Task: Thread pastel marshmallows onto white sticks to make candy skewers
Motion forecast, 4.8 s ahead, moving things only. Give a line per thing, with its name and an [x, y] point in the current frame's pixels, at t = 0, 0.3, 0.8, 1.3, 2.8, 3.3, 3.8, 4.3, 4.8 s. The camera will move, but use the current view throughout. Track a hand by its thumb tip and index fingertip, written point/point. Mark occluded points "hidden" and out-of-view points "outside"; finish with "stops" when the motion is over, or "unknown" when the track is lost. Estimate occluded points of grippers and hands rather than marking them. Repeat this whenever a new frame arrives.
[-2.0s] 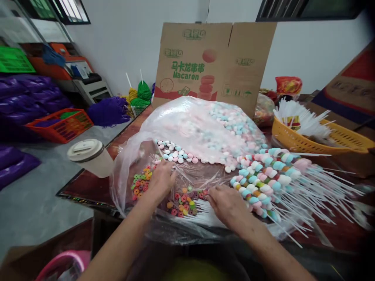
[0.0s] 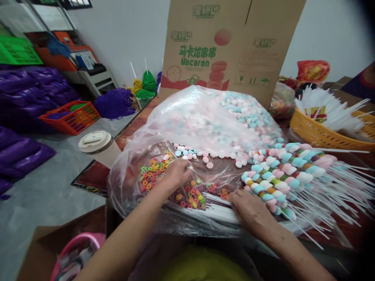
white stick: hidden [209, 177] [198, 168] [207, 173] [215, 191] [222, 181] [222, 219] [202, 204] [204, 207]
white marshmallow: hidden [180, 177] [183, 180] [192, 187] hidden hidden hidden hidden hidden
pink marshmallow: hidden hidden [196, 180] [203, 182] [192, 193] [196, 201] [189, 194] [186, 195] [189, 198]
left hand: [191, 169]/[192, 170] [179, 178]/[179, 172] [186, 182]/[184, 178] [194, 190]/[193, 184] [197, 196]/[192, 191] [200, 205]/[199, 197] [194, 201]/[189, 192] [192, 202]/[187, 192] [191, 205]/[191, 194]
right hand: [235, 203]/[233, 207] [226, 183]/[223, 186] [196, 179]/[197, 183] [204, 184]/[205, 185] [212, 185]/[210, 183] [220, 183]/[217, 174] [235, 213]/[228, 212] [227, 224]/[205, 200] [228, 229]/[206, 203]

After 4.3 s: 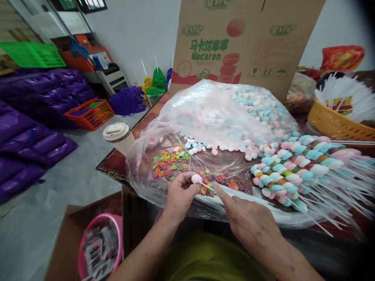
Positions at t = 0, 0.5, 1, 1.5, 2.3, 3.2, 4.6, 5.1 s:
white stick: [211, 189] [212, 192] [212, 192] [213, 193] [213, 192] [198, 192] [201, 184] [201, 186]
pink marshmallow: [196, 179] [199, 182] [201, 183] [198, 182] [208, 187] [205, 193] [206, 187] [208, 190]
left hand: [201, 185]/[197, 177] [200, 188]/[200, 179] [202, 189]/[204, 181] [201, 187]/[201, 182] [203, 193]/[208, 189] [177, 180]/[179, 182] [178, 172]/[181, 171] [189, 180]/[192, 176]
right hand: [234, 208]/[213, 186] [235, 212]/[215, 189] [228, 211]/[215, 190] [230, 212]/[217, 192] [225, 208]/[212, 191] [212, 202]/[208, 208] [211, 193]/[207, 195] [218, 200]/[212, 199]

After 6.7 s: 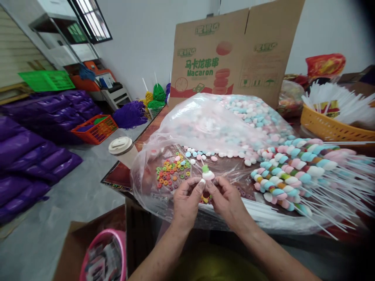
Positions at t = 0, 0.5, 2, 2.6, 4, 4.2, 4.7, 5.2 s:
white stick: [207, 173] [211, 176] [213, 199] [211, 196] [207, 203] [204, 203] [208, 204] [208, 204]
white marshmallow: [208, 175] [211, 177] [210, 198] [205, 189] [203, 200] [199, 200] [203, 202] [203, 201]
pink marshmallow: [210, 177] [213, 179] [213, 199] [207, 191] [206, 201] [201, 201] [206, 202] [205, 201]
green candy ring: [206, 169] [208, 171] [205, 195] [200, 187] [200, 197] [195, 197] [200, 200] [199, 198]
white marshmallow: [202, 183] [193, 180] [198, 189] [194, 181] [193, 192] [188, 192] [193, 196] [192, 193]
pink marshmallow: [207, 183] [195, 183] [201, 191] [197, 183] [196, 194] [192, 194] [196, 197] [196, 194]
left hand: [203, 183]/[202, 180] [200, 184]/[196, 178] [199, 198]/[200, 187] [186, 178]/[189, 175] [171, 182]/[169, 183] [179, 186]/[176, 183] [182, 198]/[187, 192] [176, 189]/[175, 190]
right hand: [208, 182]/[208, 187] [209, 187]/[209, 192] [224, 213]/[214, 206] [213, 205]/[212, 214] [210, 206]/[209, 212] [207, 207]/[205, 211] [215, 209]/[209, 209] [211, 208]/[208, 214]

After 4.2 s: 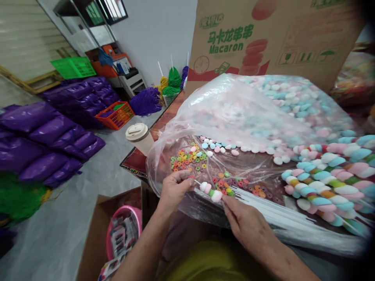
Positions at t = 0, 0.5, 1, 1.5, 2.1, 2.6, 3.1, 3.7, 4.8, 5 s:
white stick: [221, 200] [225, 201] [226, 202] [228, 203] [229, 204] [229, 204] [227, 200] [240, 151] [257, 183] [253, 187]
white marshmallow: [216, 196] [220, 199] [220, 198] [223, 199] [223, 200] [222, 200] [222, 194] [235, 147] [253, 173] [246, 177]
pink marshmallow: [219, 197] [223, 199] [223, 199] [225, 201] [226, 202] [225, 202] [224, 196] [236, 149] [254, 177] [248, 181]
green candy ring: [212, 193] [216, 196] [216, 194] [219, 195] [219, 196] [218, 196] [218, 189] [233, 145] [253, 167] [245, 171]
white marshmallow: [204, 187] [209, 191] [209, 187] [211, 188] [211, 188] [210, 188] [212, 180] [228, 142] [253, 155] [242, 160]
pink marshmallow: [208, 189] [212, 193] [212, 190] [215, 191] [215, 191] [214, 190] [215, 184] [230, 143] [254, 160] [243, 166]
red candy ring: hidden hidden [205, 184] [207, 186] [206, 186] [205, 185] [209, 176] [225, 139] [252, 148] [239, 154]
pale pink marshmallow: hidden hidden hidden hidden hidden hidden hidden hidden [227, 180] [220, 177]
left hand: [195, 179]/[192, 175] [198, 192]/[203, 187] [191, 181]/[190, 182] [203, 182]/[201, 181] [201, 184]/[200, 180] [203, 184]/[201, 181] [211, 168]/[218, 173] [215, 150]/[213, 151] [238, 185]/[230, 171] [227, 180]/[219, 171]
right hand: [225, 206]/[222, 209] [233, 208]/[227, 207] [230, 207]/[226, 213] [235, 211]/[229, 212] [236, 212]/[229, 212] [236, 211]/[228, 214] [231, 206]/[226, 212] [238, 154]/[236, 157] [240, 181]/[238, 181] [244, 190]/[244, 197]

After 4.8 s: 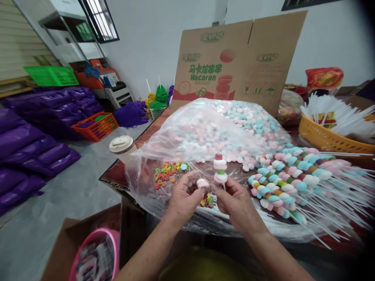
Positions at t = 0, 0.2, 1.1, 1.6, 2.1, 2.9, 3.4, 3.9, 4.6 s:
white stick: [223, 185] [221, 189] [217, 214] [215, 214] [208, 213] [335, 171] hidden hidden hidden
white marshmallow: [220, 177] [216, 181] [212, 208] [210, 209] [206, 208] hidden hidden hidden hidden
pink marshmallow: [221, 180] [217, 184] [214, 211] [212, 211] [207, 211] hidden hidden hidden hidden
green candy ring: [220, 172] [215, 176] [209, 204] [207, 205] [203, 204] hidden hidden hidden hidden
white marshmallow: [220, 162] [213, 167] [205, 196] [201, 196] [201, 198] hidden hidden hidden hidden
pink marshmallow: [220, 166] [214, 172] [207, 199] [204, 200] [202, 201] hidden hidden hidden hidden
red candy ring: [219, 157] [211, 163] [203, 190] [198, 192] hidden hidden hidden hidden hidden
pale pink marshmallow: [202, 184] [197, 183] [197, 183] [193, 185] [199, 190] hidden hidden hidden hidden
left hand: [209, 187]/[204, 177] [202, 185]/[197, 178] [196, 192]/[198, 182] [193, 176]/[198, 181] [196, 181]/[198, 187] [188, 169]/[187, 168] [184, 150]/[183, 142] [186, 158]/[185, 157] [183, 161]/[183, 155]
right hand: [210, 184]/[211, 185] [214, 192]/[215, 198] [219, 219]/[211, 218] [216, 216]/[211, 223] [211, 215]/[204, 220] [342, 178]/[340, 182] unknown

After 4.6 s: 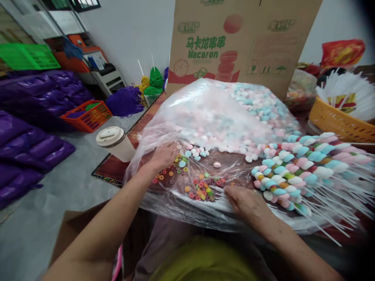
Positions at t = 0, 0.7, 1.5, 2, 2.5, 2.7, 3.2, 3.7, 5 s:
white stick: hidden hidden [227, 198] [217, 206] [225, 177] [229, 187] [226, 181] [217, 197] [203, 196]
blue marshmallow: [182, 164] [190, 168] [201, 171] [199, 181] hidden hidden hidden [199, 190] hidden
pink marshmallow: [217, 165] [213, 168] [206, 174] [202, 180] [216, 204] [205, 197] [204, 191] [201, 189] hidden
clear plastic bag of marshmallows: [211, 137] [219, 146] stops
left hand: [181, 154]/[181, 146] [190, 172]/[189, 170] [204, 177]/[204, 171] [204, 185]/[202, 179] [215, 206]/[216, 203] [207, 197]/[208, 199] [206, 193]/[205, 189] [207, 194]/[204, 187] [211, 212]/[218, 205]
right hand: [231, 193]/[229, 200] [217, 167]/[217, 170] [209, 174]/[208, 177] [203, 183]/[206, 183] [223, 163]/[221, 164] [233, 170]/[238, 151] [226, 195]/[222, 196] [233, 210]/[218, 195] [225, 214]/[215, 213]

